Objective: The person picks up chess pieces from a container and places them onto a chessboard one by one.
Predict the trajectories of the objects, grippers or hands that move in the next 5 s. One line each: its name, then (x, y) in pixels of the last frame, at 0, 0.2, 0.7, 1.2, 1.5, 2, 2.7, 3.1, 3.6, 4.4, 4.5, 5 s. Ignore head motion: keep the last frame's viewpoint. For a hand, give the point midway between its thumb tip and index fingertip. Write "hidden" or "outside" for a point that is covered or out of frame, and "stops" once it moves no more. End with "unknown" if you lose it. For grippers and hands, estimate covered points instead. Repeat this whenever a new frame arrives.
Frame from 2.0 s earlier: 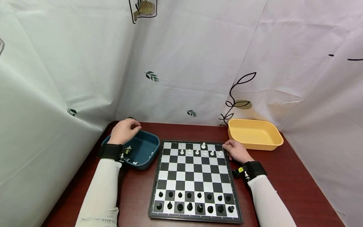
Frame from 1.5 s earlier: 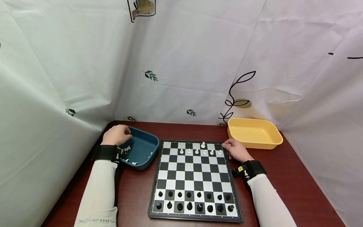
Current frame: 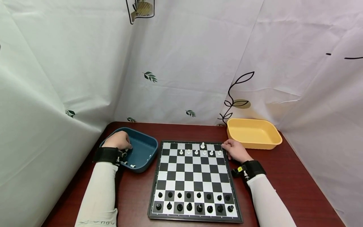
white chess knight: hidden hidden (132, 140) (135, 133) (139, 132) (150, 131) (176, 132) (191, 134) (205, 139) (211, 146) stops
left hand: (128, 148) (128, 147) (132, 141) (136, 133) (140, 132) (151, 132) (177, 133) (193, 136) (208, 140) (213, 146) stops

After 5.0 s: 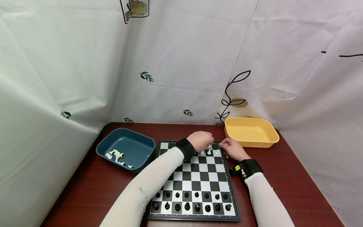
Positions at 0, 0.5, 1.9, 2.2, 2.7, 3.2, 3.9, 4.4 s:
left hand: (211, 146) (211, 146) (144, 129) (133, 136) (121, 144) (119, 146) (113, 156) (117, 156)

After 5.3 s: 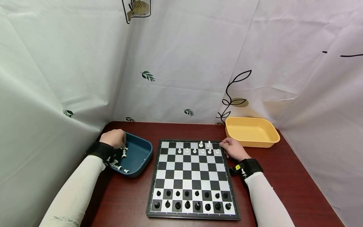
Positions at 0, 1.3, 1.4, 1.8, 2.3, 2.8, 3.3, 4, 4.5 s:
white chess rook: hidden (165, 124) (170, 124) (188, 126) (203, 132) (214, 138) (216, 143) (217, 145) (218, 146)
left hand: (123, 147) (166, 122) (172, 122) (190, 124) (206, 132) (216, 138) (219, 142) stops

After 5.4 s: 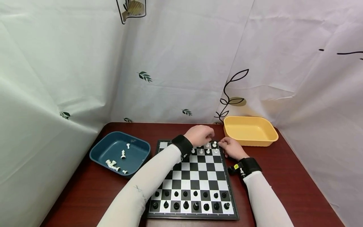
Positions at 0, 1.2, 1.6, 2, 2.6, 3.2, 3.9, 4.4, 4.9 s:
left hand: (213, 138) (158, 124) (143, 126) (133, 132) (126, 136) (123, 148) (126, 153) (125, 151) (125, 146)

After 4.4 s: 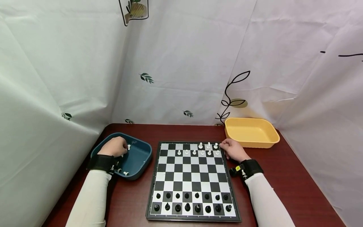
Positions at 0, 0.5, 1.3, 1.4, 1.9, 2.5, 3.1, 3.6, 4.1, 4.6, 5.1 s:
white chess queen: hidden hidden (128, 140) (128, 140) (132, 137) (147, 133) (161, 133) (171, 134) (177, 137) (183, 138) (187, 141)
left hand: (126, 152) (126, 147) (128, 139) (129, 138) (133, 135) (147, 132) (162, 132) (172, 133) (179, 135) (185, 137) (189, 140)

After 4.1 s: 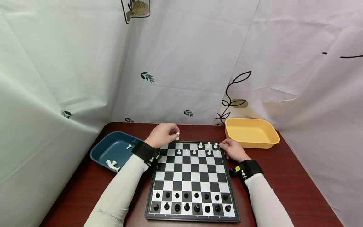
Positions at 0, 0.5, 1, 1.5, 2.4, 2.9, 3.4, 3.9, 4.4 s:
white chess queen: (178, 136) (183, 138) (187, 141) (191, 144) (194, 145) stops
left hand: (180, 135) (185, 137) (189, 139) (193, 142) (194, 142) (176, 136) (153, 130) (132, 134) (127, 141)

